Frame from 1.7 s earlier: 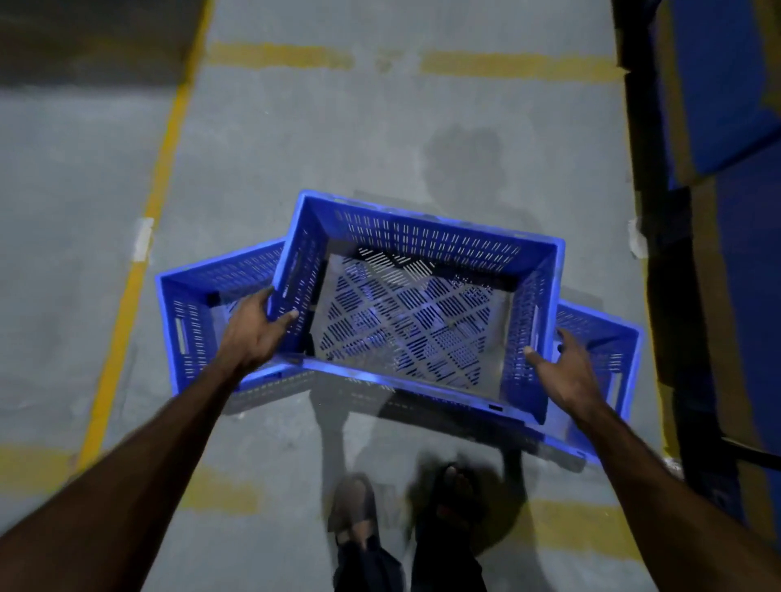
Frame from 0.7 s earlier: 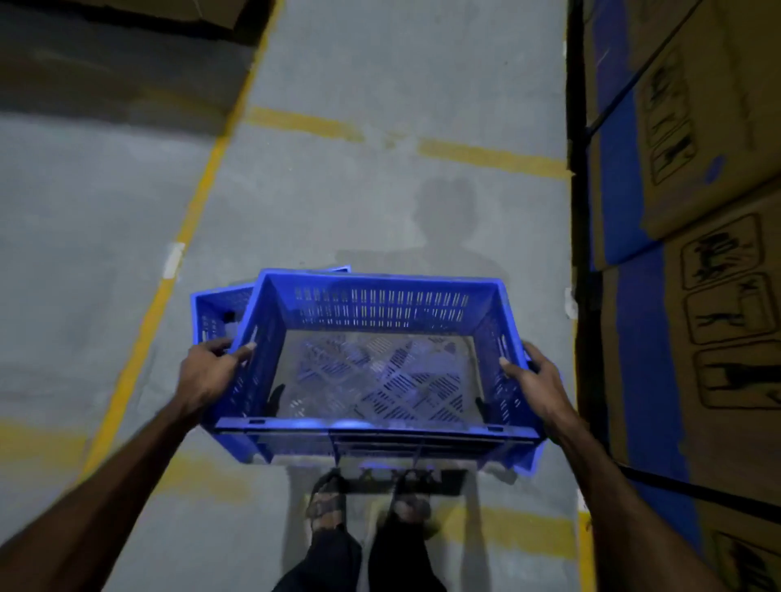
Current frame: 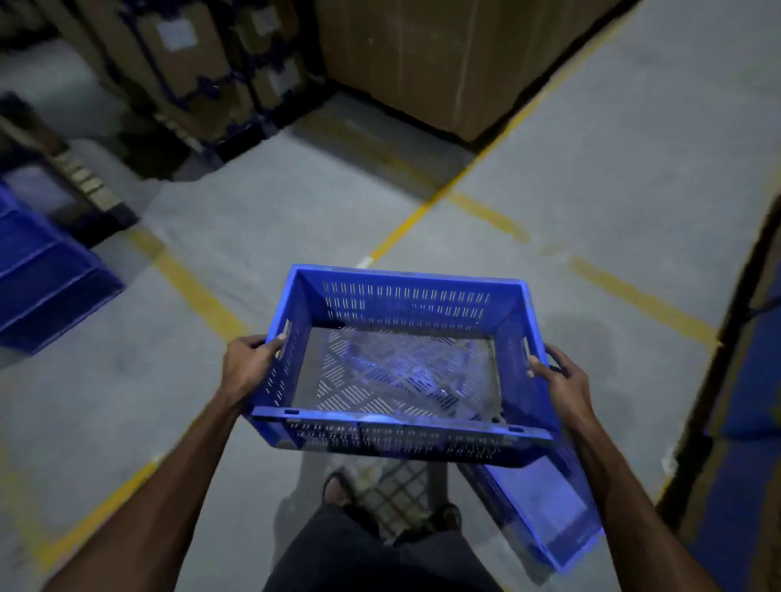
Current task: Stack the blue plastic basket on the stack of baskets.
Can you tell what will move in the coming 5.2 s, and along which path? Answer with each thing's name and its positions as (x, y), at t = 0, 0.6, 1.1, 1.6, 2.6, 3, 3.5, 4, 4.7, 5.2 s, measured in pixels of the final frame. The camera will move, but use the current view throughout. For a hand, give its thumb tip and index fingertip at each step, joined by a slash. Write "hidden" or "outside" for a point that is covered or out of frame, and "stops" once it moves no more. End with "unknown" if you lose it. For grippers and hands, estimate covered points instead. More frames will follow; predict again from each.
blue plastic basket with dusty grey base: (405, 364) (197, 375) (37, 406) outside outside outside outside outside outside outside
left hand: (285, 339)/(283, 349) (34, 419)/(44, 424) outside outside outside outside outside outside outside outside
right hand: (532, 365)/(538, 348) (320, 311)/(328, 290) (163, 303)/(165, 283) (70, 257)/(73, 243) outside outside outside outside outside outside

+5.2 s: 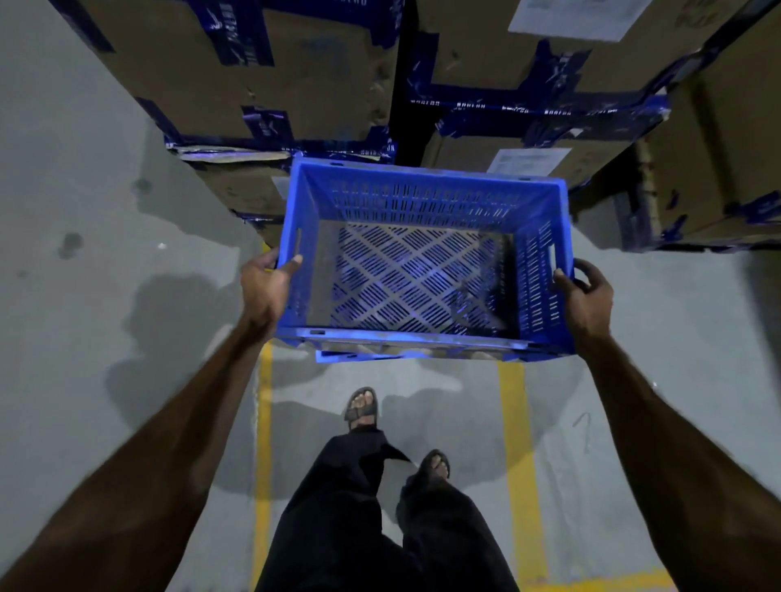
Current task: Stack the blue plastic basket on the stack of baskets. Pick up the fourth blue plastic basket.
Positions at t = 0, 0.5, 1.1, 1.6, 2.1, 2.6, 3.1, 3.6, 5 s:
blue plastic basket with dusty grey base: (425, 262) (428, 271) (431, 279) (427, 274) (432, 275) (434, 274) stops
left hand: (300, 259)/(300, 256) (297, 276)/(307, 272) (288, 372)/(286, 348) (313, 382)/(299, 345) (319, 387)/(301, 348) (322, 397)/(312, 356) (335, 402)/(329, 355) (337, 401)/(323, 351) (335, 395)/(322, 351)
right hand: (555, 272)/(564, 264) (552, 290)/(559, 274) (553, 365)/(547, 350) (526, 358)/(522, 355) (525, 356)/(529, 363) (535, 346)/(534, 355) (537, 344)/(540, 354) (538, 347)/(542, 357) (540, 351)/(540, 352)

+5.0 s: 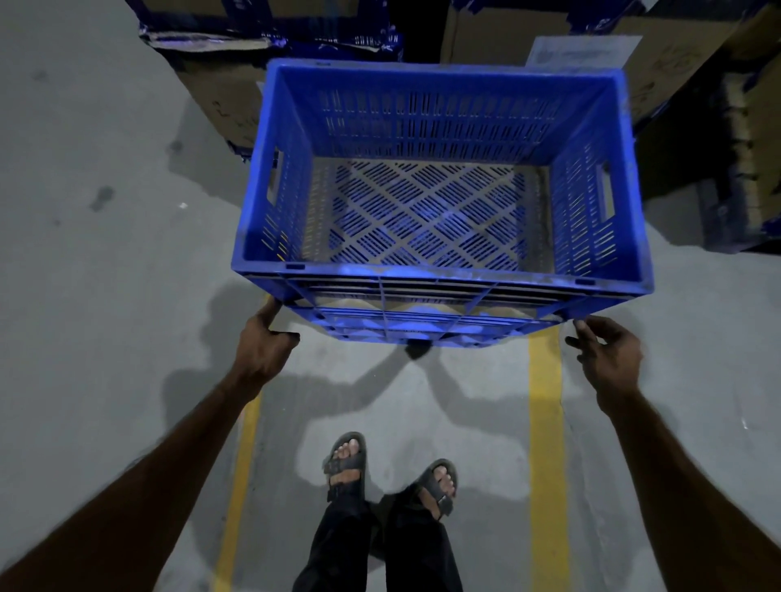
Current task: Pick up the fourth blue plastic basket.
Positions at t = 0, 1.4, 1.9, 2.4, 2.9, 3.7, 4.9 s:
blue plastic basket with dusty grey base: (439, 195) (438, 175) (439, 175) (440, 176) (439, 177) (437, 192) (434, 209)
left hand: (294, 342)/(286, 287) (316, 190)/(251, 135) (312, 203)/(251, 135) (311, 199)/(252, 137) (343, 122)/(301, 62) (470, 92)/(432, 86) (473, 95)/(432, 85)
right hand: (576, 318)/(576, 321) (576, 209)/(643, 169) (574, 210)/(646, 167) (575, 203)/(646, 168) (515, 196)/(550, 170) (379, 226)/(413, 247) (386, 232)/(414, 243)

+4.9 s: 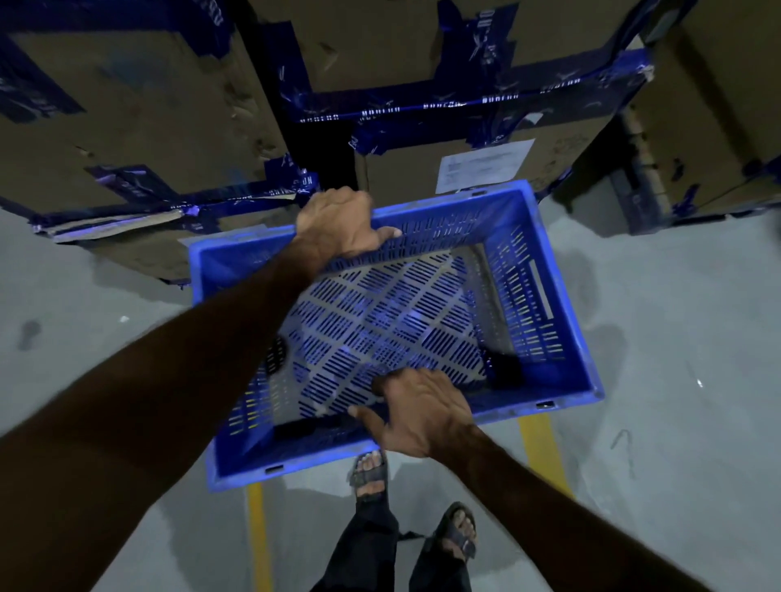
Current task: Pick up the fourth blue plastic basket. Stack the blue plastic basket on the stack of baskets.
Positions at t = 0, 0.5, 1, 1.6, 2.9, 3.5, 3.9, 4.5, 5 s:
left hand: (399, 229)/(357, 219) (357, 270)/(336, 241) (375, 513)/(346, 464) outside unknown
right hand: (354, 407)/(383, 395) (390, 382)/(400, 370) (543, 463)/(533, 426) outside unknown

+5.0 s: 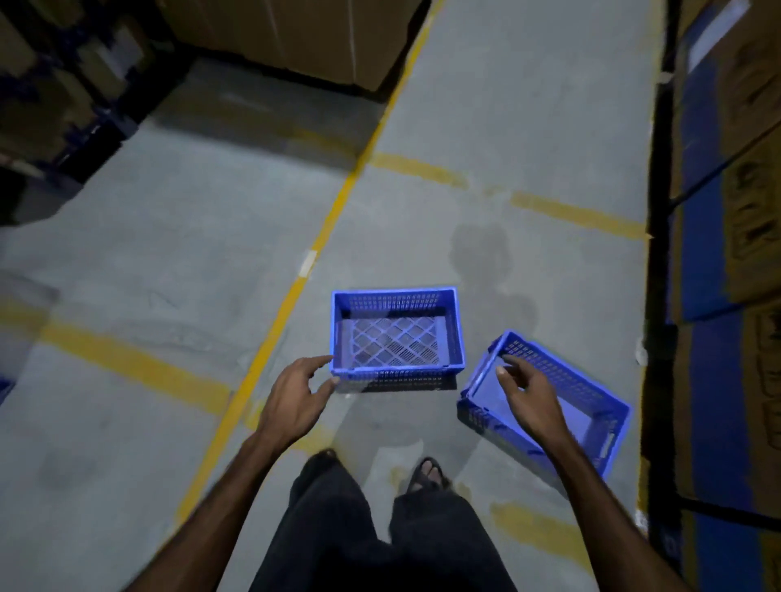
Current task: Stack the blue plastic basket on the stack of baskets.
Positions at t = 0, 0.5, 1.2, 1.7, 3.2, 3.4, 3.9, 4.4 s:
blue plastic basket with blue lattice base: (397, 336) (397, 336) (395, 334) (386, 326) (221, 312) (201, 321) (120, 430) outside
left hand: (336, 377)/(331, 357) (343, 340)/(339, 329) (342, 339)/(333, 329) (326, 333)/(318, 320) (88, 407)/(72, 387) (79, 442)/(44, 418) outside outside
right hand: (499, 371)/(502, 361) (461, 335)/(464, 333) (450, 338)/(458, 330) (451, 320)/(452, 311) (328, 237)/(319, 226) (298, 230)/(288, 223) (188, 284)/(175, 279) (38, 389)/(22, 386)

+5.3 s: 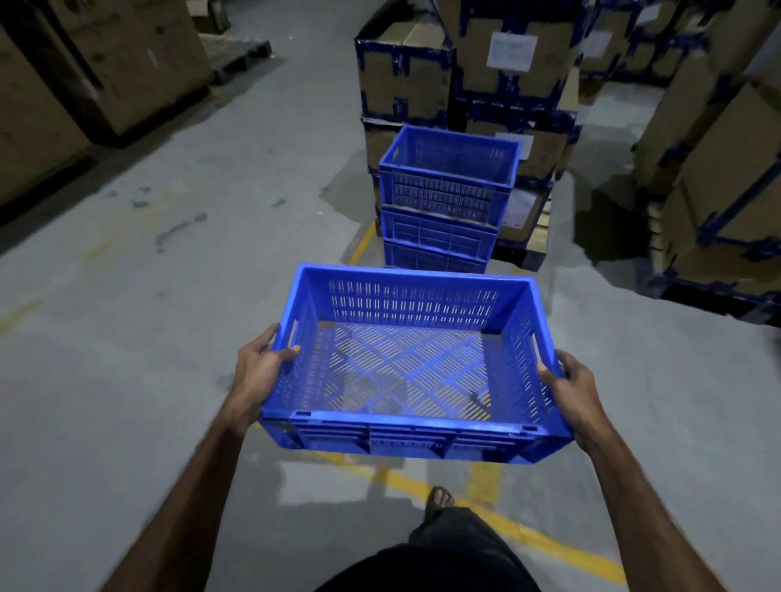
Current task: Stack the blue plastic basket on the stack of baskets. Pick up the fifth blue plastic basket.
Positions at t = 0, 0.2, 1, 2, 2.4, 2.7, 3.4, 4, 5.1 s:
blue plastic basket with blue lattice base: (415, 365) (423, 307) (419, 183) (456, 98) (456, 94) (456, 99) (456, 108) (457, 117) (457, 118)
left hand: (299, 350)/(295, 324) (314, 303)/(310, 281) (336, 171)/(334, 155) (389, 88)/(389, 75) (397, 80)/(398, 69) (400, 86)/(399, 77) (394, 102)/(394, 108) (382, 149)/(376, 141) (380, 145)/(379, 153)
right hand: (537, 365)/(538, 353) (538, 306)/(535, 296) (514, 187)/(514, 180) (531, 102)/(529, 94) (527, 104)/(529, 101) (523, 108)/(528, 107) (523, 120)/(526, 115) (513, 166)/(508, 154) (516, 161)/(512, 165)

